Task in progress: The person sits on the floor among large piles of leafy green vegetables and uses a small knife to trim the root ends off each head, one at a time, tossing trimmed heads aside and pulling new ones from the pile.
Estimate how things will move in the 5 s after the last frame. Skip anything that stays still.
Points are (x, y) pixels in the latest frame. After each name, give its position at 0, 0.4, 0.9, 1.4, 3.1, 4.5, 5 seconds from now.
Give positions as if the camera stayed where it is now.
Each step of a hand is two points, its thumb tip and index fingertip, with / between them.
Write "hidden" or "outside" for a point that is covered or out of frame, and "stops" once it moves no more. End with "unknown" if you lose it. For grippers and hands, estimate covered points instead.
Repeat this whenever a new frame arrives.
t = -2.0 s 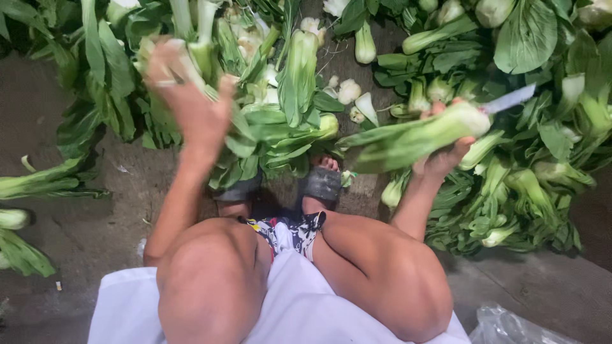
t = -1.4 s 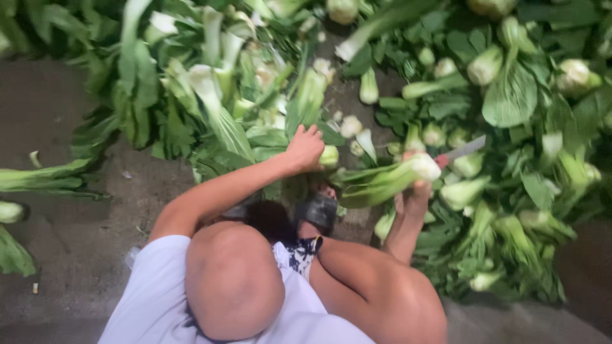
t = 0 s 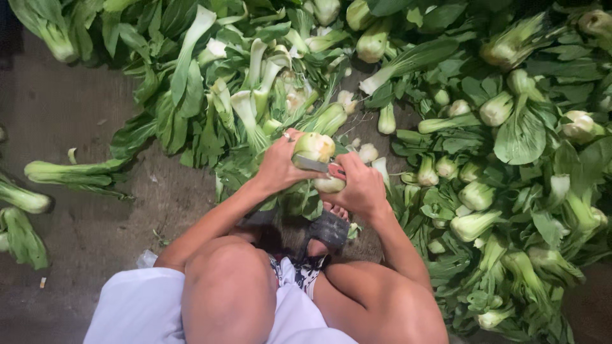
small red-handled knife: (321, 167) (349, 173) (378, 159) (408, 144) hidden (395, 151) (391, 147)
bok choy head: (326, 185) (351, 185) (396, 183) (377, 194) hidden hidden hidden
bok choy head: (312, 150) (338, 168) (350, 185) (349, 168) hidden hidden hidden
bok choy head: (328, 119) (328, 119) (328, 119) (328, 119) (328, 119) (346, 138) (356, 142)
left hand: (325, 177)/(315, 140) (346, 189)/(336, 154) (351, 201)/(346, 173) (351, 165)/(354, 157) (156, 82)/(141, 64) (378, 153)/(369, 115) (385, 153)/(371, 120)
right hand: (321, 192)/(337, 164) (342, 193)/(359, 164) (379, 182)/(390, 160) (400, 186)/(377, 166) (387, 191)/(381, 183) (409, 151)/(406, 161) (403, 149)/(404, 154)

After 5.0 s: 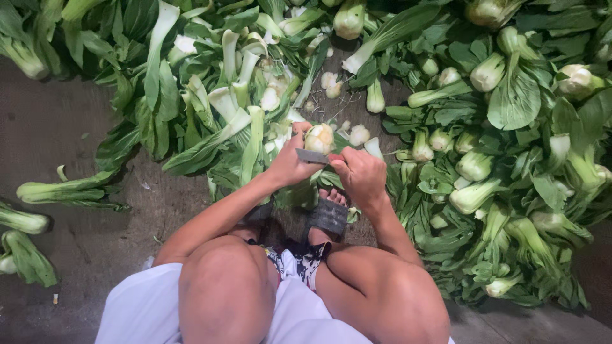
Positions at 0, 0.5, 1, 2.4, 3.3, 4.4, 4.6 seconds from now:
small red-handled knife: (322, 159) (387, 146) (350, 145) (375, 143) (338, 126) hidden hidden
bok choy head: (318, 142) (322, 151) (320, 152) (30, 139) hidden hidden hidden
pile of loose bok choy leaves: (228, 107) (228, 107) (228, 107) (228, 107) (244, 90) outside outside
left hand: (326, 161)/(310, 128) (331, 175)/(314, 134) (310, 140)/(333, 139) (57, 152)/(47, 132) (270, 145)/(211, 109) outside outside
right hand: (330, 162)/(341, 164) (392, 142)/(386, 150) (323, 163)/(335, 147) (363, 141)/(356, 143) (327, 127)/(322, 127) outside outside

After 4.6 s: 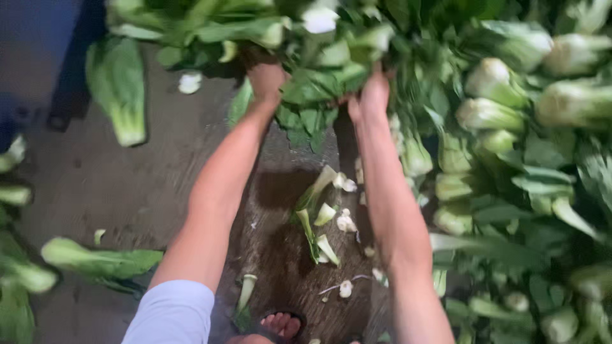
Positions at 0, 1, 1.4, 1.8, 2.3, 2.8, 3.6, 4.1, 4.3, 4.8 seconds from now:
pile of loose bok choy leaves: (306, 57) (307, 151) stops
left hand: (290, 67)/(279, 55) (247, 178)/(234, 151) (314, 256)/(318, 227) outside outside outside outside outside outside outside
right hand: (382, 38)/(369, 30) outside outside outside outside outside outside outside outside outside

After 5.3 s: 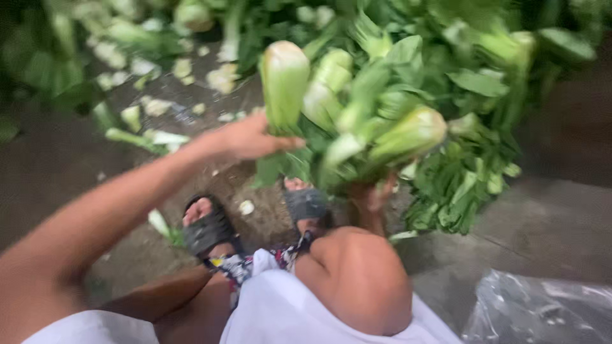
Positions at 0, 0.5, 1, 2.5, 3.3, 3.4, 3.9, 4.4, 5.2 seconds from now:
small red-handled knife: (383, 197) (254, 170) (283, 156) (254, 169) (310, 129) (301, 137) (260, 167) (297, 138) (271, 136)
bunch of bok choy heads: (349, 119) (156, 138) hidden hidden hidden hidden hidden hidden hidden
bok choy head: hidden (184, 127) (199, 111) (238, 153) (248, 162) (239, 156) (238, 155) (249, 169) (256, 152)
left hand: (297, 146)/(303, 131) (127, 116)/(82, 74) (219, 118)/(185, 101) (251, 180)/(239, 151) (258, 193)/(249, 164) (253, 183)/(239, 155) (253, 179)/(238, 155) (258, 192)/(242, 163) (204, 147)/(213, 157)
right hand: (390, 165)/(379, 149) (248, 186)/(234, 176) (277, 155)/(270, 152) (268, 151)/(273, 163) (311, 117)/(316, 135) (304, 131)/(307, 150) (272, 156)/(277, 162) (300, 130)/(299, 140) (258, 165)/(259, 133)

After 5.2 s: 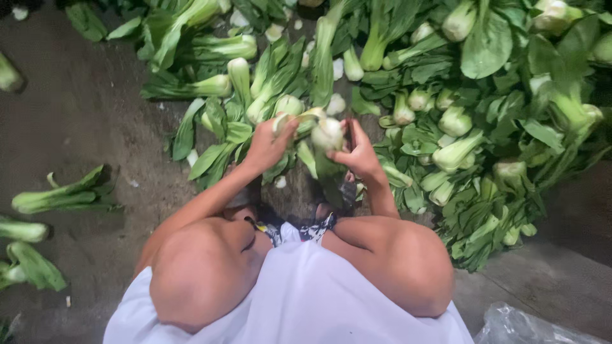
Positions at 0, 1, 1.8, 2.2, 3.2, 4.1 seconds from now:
small red-handled knife: (349, 132) (407, 117) (337, 138) (312, 148) (310, 149) (359, 108)
bok choy head: (328, 141) (369, 157) (332, 161) (321, 168) (319, 163) (341, 154)
bok choy head: (287, 108) (286, 114) (302, 128) (300, 129) (299, 131) (304, 128)
left hand: (294, 121)/(294, 132) (296, 134)/(279, 106) (311, 157)/(305, 122) (310, 157)/(302, 123) (306, 159)/(299, 128) (309, 127)/(304, 110)
right hand: (328, 154)/(337, 126) (384, 166)/(381, 131) (322, 173)/(338, 145) (314, 175)/(324, 152) (315, 170)/(322, 149) (350, 149)/(338, 129)

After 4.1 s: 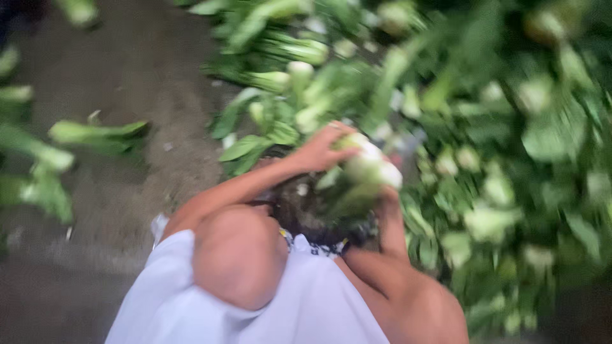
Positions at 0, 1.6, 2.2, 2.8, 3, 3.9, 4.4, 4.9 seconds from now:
small red-handled knife: (406, 148) (390, 149) (404, 178) (366, 188) (360, 185) (387, 177) (443, 176) (414, 182)
small bok choy head: hidden hidden (341, 159) (359, 176) (356, 173) (367, 178) (399, 206) (382, 205)
bok choy head: (320, 107) (320, 107) (320, 107) (320, 107) (320, 107) (320, 107) (309, 123) (317, 137)
left hand: (354, 153)/(354, 135) outside (340, 168)/(345, 142) (359, 198)/(363, 176) (356, 199)/(359, 180) (345, 163)/(347, 167) (305, 145)/(293, 115) (313, 156)/(306, 120)
right hand: (385, 186)/(378, 161) (378, 155)/(374, 150) (394, 183)/(385, 180) (377, 190)/(376, 199) (369, 191)/(371, 195) (373, 178)/(378, 168) (415, 200)/(413, 178) (371, 209)/(385, 189)

